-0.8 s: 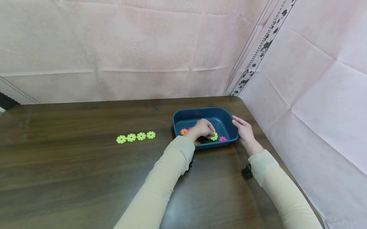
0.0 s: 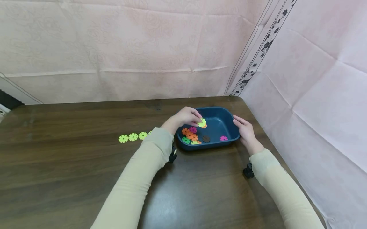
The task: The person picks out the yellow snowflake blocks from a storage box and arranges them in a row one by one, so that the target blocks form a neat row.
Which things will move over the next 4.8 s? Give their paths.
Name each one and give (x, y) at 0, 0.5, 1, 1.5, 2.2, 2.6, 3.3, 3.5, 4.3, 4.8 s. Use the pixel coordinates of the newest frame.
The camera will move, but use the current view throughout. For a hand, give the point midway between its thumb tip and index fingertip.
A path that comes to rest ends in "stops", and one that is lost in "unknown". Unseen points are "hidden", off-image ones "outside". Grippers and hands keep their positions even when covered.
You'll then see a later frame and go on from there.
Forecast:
yellow snowflake block: (202, 123) (184, 113) (159, 118) (130, 124) (113, 140) stops
yellow snowflake block: (195, 142) (195, 142) (195, 142) (195, 142) (195, 142) (195, 142) (195, 142) (195, 141) (196, 137) (196, 135)
left hand: (201, 120) (181, 110) (156, 115) (127, 121) (111, 136) (123, 124) (199, 134) (201, 142) (199, 134) (195, 134)

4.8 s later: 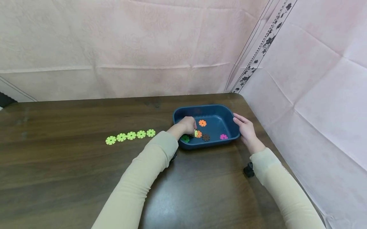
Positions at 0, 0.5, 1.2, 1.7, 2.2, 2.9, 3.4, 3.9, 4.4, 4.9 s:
yellow snowflake block: (196, 134) (197, 133) (198, 117) (181, 107) (165, 103) (131, 109) (105, 124) (100, 138) (101, 142) (100, 143)
left hand: (194, 132) (196, 130) (196, 114) (176, 104) (161, 102) (127, 107) (99, 123) (97, 137) (97, 141) (95, 141)

